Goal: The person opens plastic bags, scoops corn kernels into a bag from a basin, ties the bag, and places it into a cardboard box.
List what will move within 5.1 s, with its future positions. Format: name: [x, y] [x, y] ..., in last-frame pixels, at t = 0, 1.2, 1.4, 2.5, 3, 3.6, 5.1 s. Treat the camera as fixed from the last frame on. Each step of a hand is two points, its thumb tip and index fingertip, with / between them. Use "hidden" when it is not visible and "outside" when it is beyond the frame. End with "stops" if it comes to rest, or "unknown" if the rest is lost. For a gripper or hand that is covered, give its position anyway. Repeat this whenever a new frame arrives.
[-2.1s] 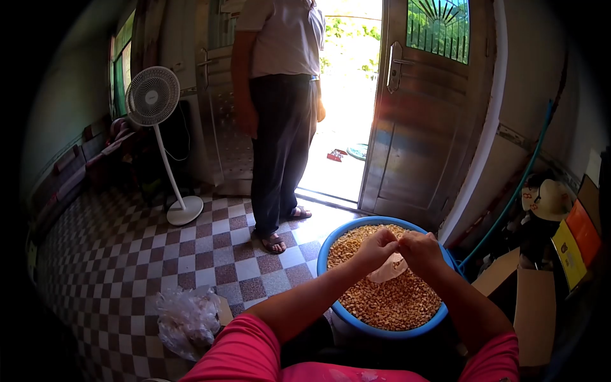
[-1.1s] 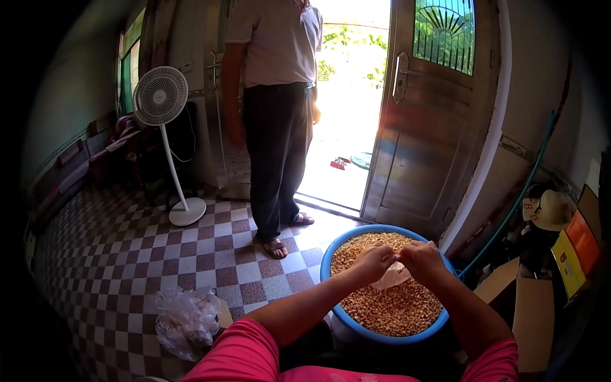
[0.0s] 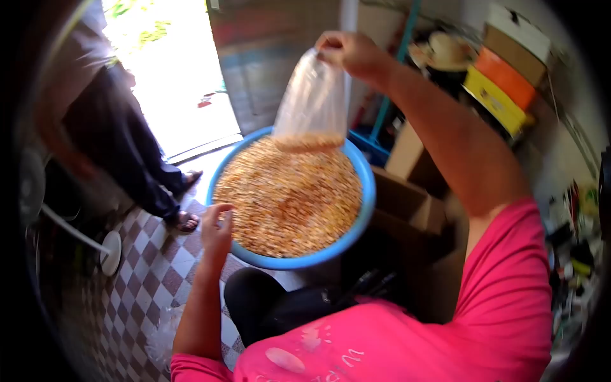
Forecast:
clear plastic bag of corn: [311, 105] [363, 182] [349, 176] hidden hidden hidden hidden
left hand: [229, 213]/[229, 208] [222, 229]/[223, 221] [221, 234]/[225, 222] [211, 335]/[209, 333] [193, 349]/[194, 348] [211, 345]/[209, 342] [169, 296]/[160, 285]
right hand: [316, 59]/[316, 55] [360, 168]/[364, 170] [346, 172]/[345, 174] [377, 200]/[377, 197] [360, 202]/[359, 199] [362, 189]/[361, 184] [197, 272]/[188, 251]

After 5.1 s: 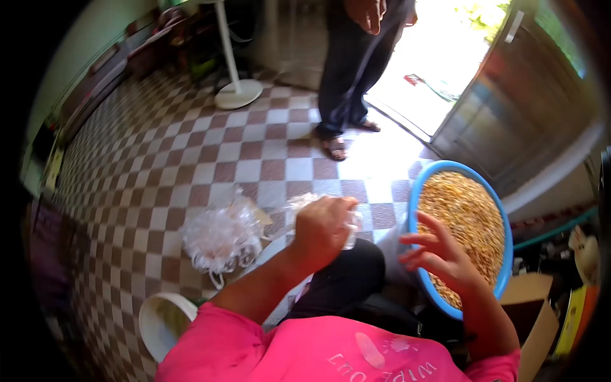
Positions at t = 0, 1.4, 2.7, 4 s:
clear plastic bag: [329, 215] [441, 244] [482, 248] [460, 253]
left hand: [342, 221]/[351, 207] [428, 172]/[439, 177] [494, 221]/[491, 202] [475, 217]/[476, 203]
right hand: [424, 251]/[419, 219] [467, 267]/[456, 249] [513, 215]/[508, 221] [469, 247]/[470, 243]

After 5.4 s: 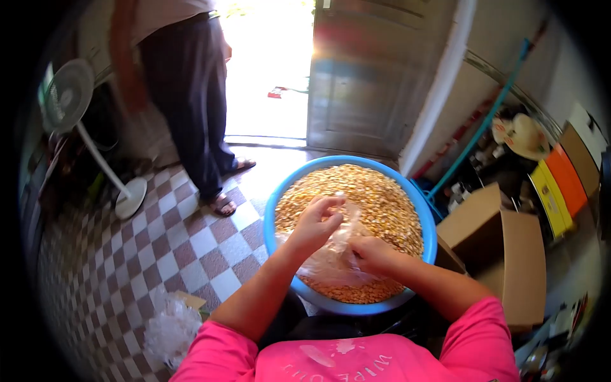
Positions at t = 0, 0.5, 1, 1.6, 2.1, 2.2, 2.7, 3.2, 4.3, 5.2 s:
clear plastic bag: [332, 253] [305, 254] [300, 256] [315, 262] [328, 270] [328, 270] [328, 270] [348, 259] stops
left hand: [340, 214]/[339, 199] [233, 275]/[217, 252] [242, 301]/[226, 279] [234, 267]/[235, 236] [259, 265]/[246, 213] [259, 265]/[246, 214] [334, 222]/[321, 194] [344, 214]/[346, 202] [332, 222]/[332, 204] [331, 223]/[330, 205]
right hand: [349, 256]/[351, 253] [346, 258]/[344, 255] [346, 259]/[343, 253] [358, 242]/[354, 233] [353, 246]/[350, 193] [354, 246]/[351, 196] [388, 221]/[396, 214] [378, 226]/[384, 226] [364, 225]/[371, 226] [369, 223]/[377, 221]

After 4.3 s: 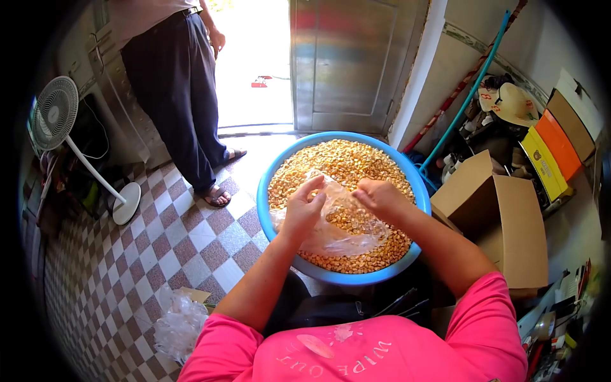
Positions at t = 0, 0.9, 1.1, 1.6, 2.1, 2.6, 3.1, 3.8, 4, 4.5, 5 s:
clear plastic bag: [339, 224] [340, 223] [337, 225] [333, 227] [337, 225] [331, 228] [332, 226] [328, 226] [330, 226] [322, 230] [325, 227]
left hand: [323, 194]/[321, 177] [322, 194]/[319, 177] [321, 194]/[318, 177] [316, 192]/[314, 177] [318, 195]/[314, 180] [313, 194]/[310, 178] [313, 196]/[310, 180] [311, 193]/[308, 177] [311, 196]/[308, 179] stops
right hand: [354, 194]/[363, 195] [360, 193]/[368, 190] [356, 192]/[364, 191] [340, 202]/[343, 200] [366, 197]/[377, 197] [335, 201]/[337, 194] [358, 194]/[368, 193] [362, 201]/[370, 197] [361, 199]/[370, 199] [326, 199]/[331, 197] [355, 198]/[365, 199]

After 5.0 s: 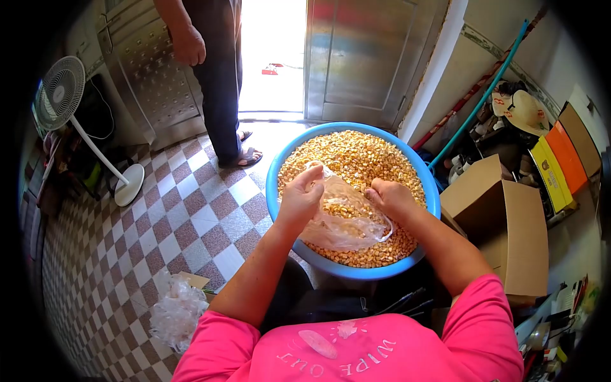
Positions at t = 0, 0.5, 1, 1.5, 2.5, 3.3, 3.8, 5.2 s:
clear plastic bag: [344, 218] [339, 222] [343, 218] [338, 224] [343, 200] [351, 164] [360, 164] [363, 206]
left hand: [321, 186]/[321, 169] [320, 184]/[319, 168] [321, 187]/[320, 170] [319, 183]/[319, 167] [306, 151]/[309, 134] [280, 140]/[289, 106] [304, 113]/[308, 84] [391, 155]/[392, 175]
right hand: [368, 191]/[377, 192] [337, 190]/[339, 188] [363, 190]/[371, 192] [333, 191]/[335, 187] [400, 164]/[395, 162] [414, 113]/[409, 110] [437, 114]/[431, 101] [396, 142]/[382, 132]

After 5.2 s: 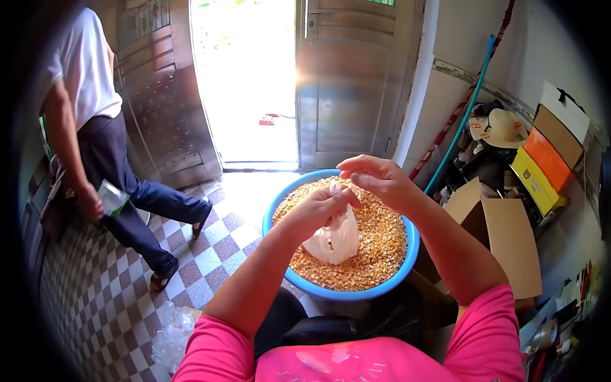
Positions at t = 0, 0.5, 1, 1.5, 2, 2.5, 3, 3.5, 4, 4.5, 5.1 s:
clear plastic bag: [333, 232] [327, 231] [326, 231] [331, 237] [329, 231] [334, 232] [429, 185] [437, 237] [423, 234] [449, 249] [404, 234]
left hand: [350, 191]/[356, 207] [331, 182]/[346, 192] [338, 198]/[342, 194] [331, 196]/[332, 191] [322, 193]/[337, 194] [334, 192]/[334, 190] [321, 204]/[323, 203] [311, 238]/[315, 232] [288, 243]/[289, 234] [291, 238]/[289, 230] [292, 238]/[289, 230]
right hand: [353, 180]/[342, 174] [351, 185]/[352, 185] [348, 202]/[345, 200] [343, 196]/[335, 200] [348, 199]/[346, 204] [335, 198]/[338, 206] [448, 142]/[445, 150] [440, 214]/[439, 217] [431, 218]/[429, 220] [456, 238]/[455, 240] [411, 232]/[409, 234]

